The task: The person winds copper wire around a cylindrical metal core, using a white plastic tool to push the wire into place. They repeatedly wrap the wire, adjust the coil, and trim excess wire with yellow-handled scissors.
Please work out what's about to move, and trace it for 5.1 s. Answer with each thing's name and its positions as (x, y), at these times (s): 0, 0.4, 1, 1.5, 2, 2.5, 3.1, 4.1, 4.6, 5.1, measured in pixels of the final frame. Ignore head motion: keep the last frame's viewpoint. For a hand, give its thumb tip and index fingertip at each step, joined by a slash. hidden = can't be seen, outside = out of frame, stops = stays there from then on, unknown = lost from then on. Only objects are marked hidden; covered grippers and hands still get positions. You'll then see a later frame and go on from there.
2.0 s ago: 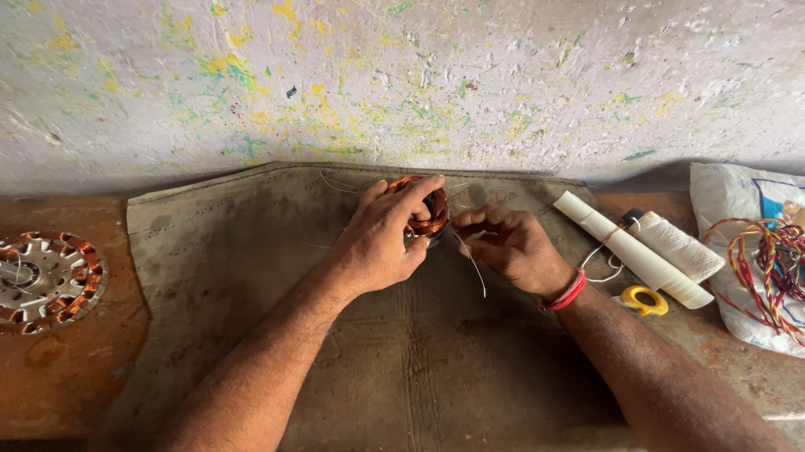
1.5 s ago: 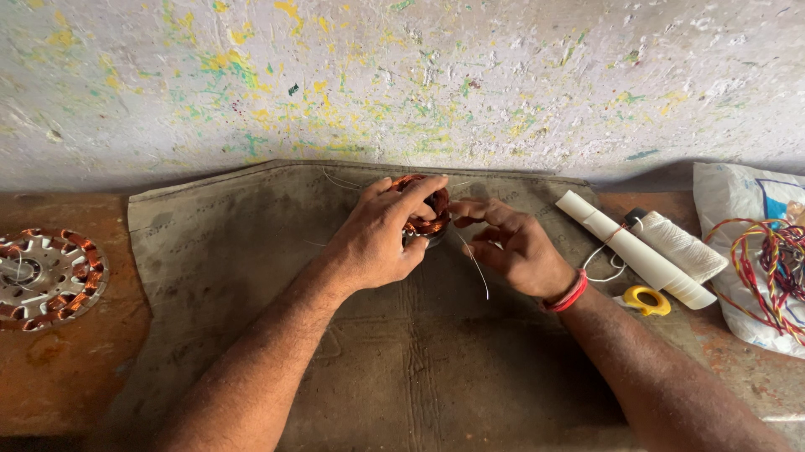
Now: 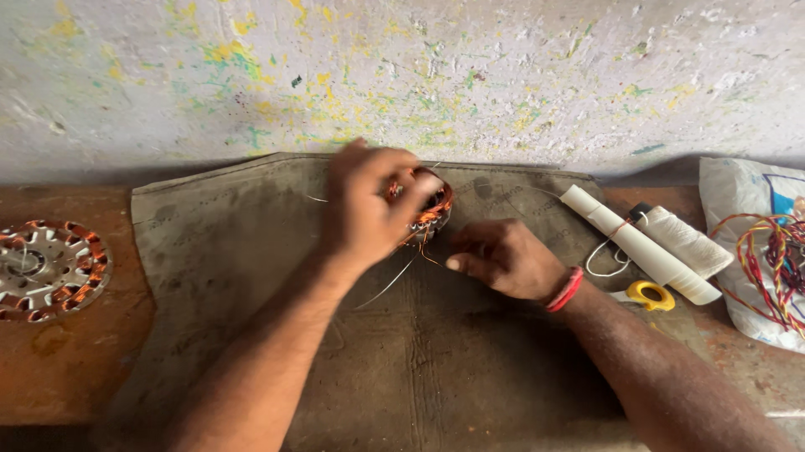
left hand: (435, 181)/(417, 175) (418, 261)/(407, 246) (418, 272)/(395, 264) (426, 270)/(393, 267) (415, 206)/(397, 212) (395, 235)/(383, 236) (442, 240)/(420, 223) (440, 214)/(429, 213) (443, 202)/(439, 173) (448, 203)/(447, 159)
right hand: (452, 265)/(452, 249) (444, 273)/(444, 267) (464, 276)/(458, 270) (466, 254)/(481, 263) (469, 257)/(471, 256) (466, 258)/(467, 254) (461, 266)/(465, 264) (453, 283)/(466, 279) stops

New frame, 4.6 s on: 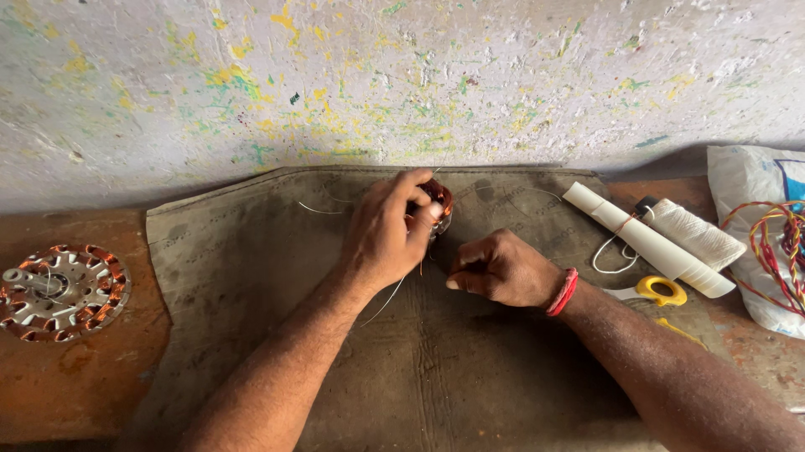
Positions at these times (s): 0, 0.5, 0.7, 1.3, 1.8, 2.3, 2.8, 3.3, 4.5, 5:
left hand: (436, 207)/(430, 179) (441, 208)/(437, 164) (436, 200)/(432, 168) (406, 183)/(405, 160) (411, 192)/(405, 161) (422, 195)/(416, 162) (409, 252)/(420, 237) (400, 252)/(418, 241) (464, 241)/(461, 241) (412, 253)/(416, 209)
right hand: (453, 285)/(461, 283) (451, 287)/(462, 283) (450, 288)/(463, 284) (451, 288)/(462, 286) (451, 287)/(459, 283) (453, 289)/(459, 285) (455, 290)/(464, 287) (453, 289)/(464, 287) (448, 238)/(453, 240) (458, 241)/(448, 247)

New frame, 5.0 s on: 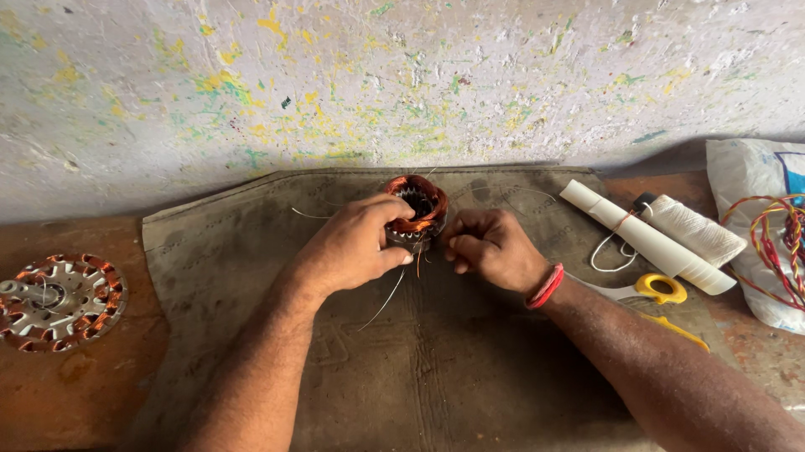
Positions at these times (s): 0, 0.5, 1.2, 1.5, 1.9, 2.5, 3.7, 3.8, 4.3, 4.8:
left hand: (408, 255)/(411, 211) (402, 237)/(397, 222) (404, 234)/(399, 222) (405, 235)/(406, 220) (406, 235)/(407, 226) (407, 234)/(406, 229) (412, 248)/(409, 233) (414, 247)/(410, 236) (417, 247)/(406, 237) (400, 225)/(396, 217)
right hand: (455, 241)/(445, 247) (462, 224)/(452, 224) (461, 239)/(457, 243) (462, 252)/(455, 255) (459, 250)/(455, 232) (510, 192)/(520, 170) (443, 228)/(424, 213) (442, 228)/(424, 211) (441, 219)/(415, 195) (503, 141)/(501, 127)

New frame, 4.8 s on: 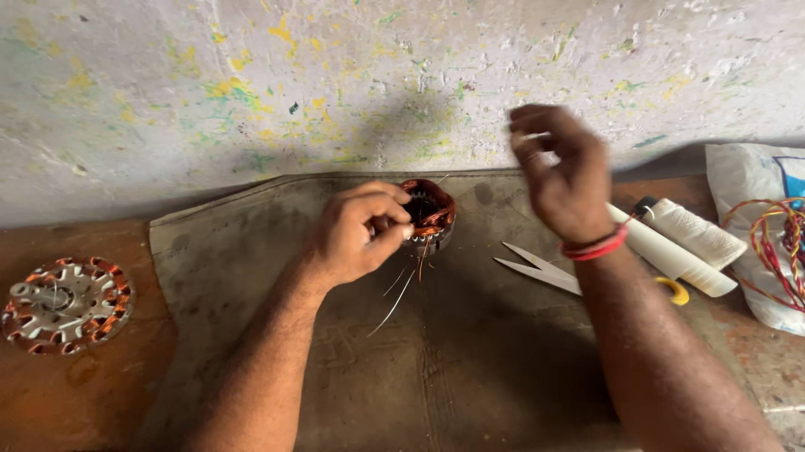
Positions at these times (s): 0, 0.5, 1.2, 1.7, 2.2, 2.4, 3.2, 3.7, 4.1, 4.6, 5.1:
left hand: (404, 229)/(400, 221) (398, 212)/(392, 209) (407, 225)/(402, 222) (416, 238)/(411, 226) (423, 247)/(413, 234) (423, 243)/(413, 233) (441, 253)/(424, 226) (440, 253)/(423, 234) (441, 252)/(422, 233) (436, 253)/(419, 229) (432, 249)/(406, 228)
right hand: (504, 147)/(502, 133) (439, 246)/(448, 241) (470, 216)/(457, 226) (473, 211)/(461, 218) (458, 225)/(447, 208) (474, 200)/(473, 183) (449, 235)/(444, 221) (441, 233)/(432, 220) (439, 240)/(432, 225) (437, 237)/(429, 212) (491, 183)/(491, 164)

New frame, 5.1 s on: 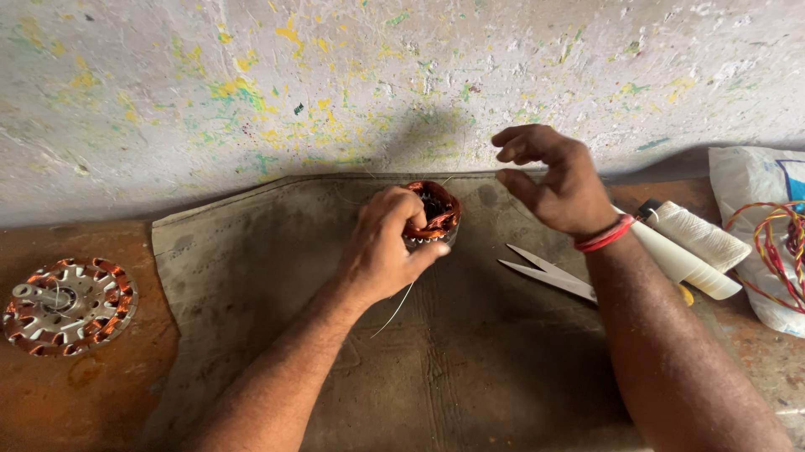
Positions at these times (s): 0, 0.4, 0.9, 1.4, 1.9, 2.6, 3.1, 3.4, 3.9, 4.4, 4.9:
left hand: (441, 247)/(414, 226) (412, 221)/(409, 211) (410, 223)/(412, 213) (398, 218)/(407, 210) (398, 221)/(406, 214) (434, 250)/(427, 227) (437, 225)/(431, 203) (443, 226)/(437, 220) (420, 204)/(412, 208) (423, 197)/(417, 208) (421, 197)/(414, 204)
right hand: (503, 181)/(504, 162) (457, 241)/(436, 223) (464, 231)/(457, 213) (471, 231)/(466, 212) (473, 221)/(476, 216) (478, 225)/(467, 223) (467, 214)/(466, 224) (454, 223)/(452, 223) (460, 226)/(450, 210) (451, 221)/(440, 209) (448, 209)/(431, 197)

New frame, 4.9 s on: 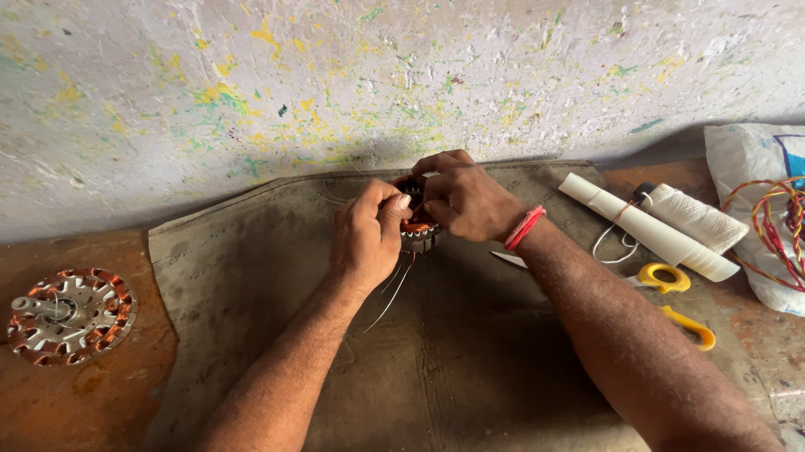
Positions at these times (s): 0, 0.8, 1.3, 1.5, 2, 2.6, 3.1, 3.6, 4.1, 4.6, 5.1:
left hand: (403, 196)/(398, 203) (402, 201)/(405, 204) (414, 206)/(414, 208) (417, 207)/(417, 207) (410, 208)/(409, 213) (392, 223)/(403, 210) (389, 224)/(401, 214) (390, 222)/(401, 212) (389, 223)/(401, 214) (389, 222)/(400, 212) (418, 228)/(413, 213)
right hand: (432, 207)/(416, 196) (465, 218)/(455, 205) (437, 223)/(427, 211) (431, 225)/(428, 209) (425, 227)/(412, 206) (447, 224)/(432, 212) (429, 234)/(411, 211) (444, 226)/(441, 225) (438, 224)/(430, 225) (429, 223)/(424, 224) (430, 221)/(428, 217)

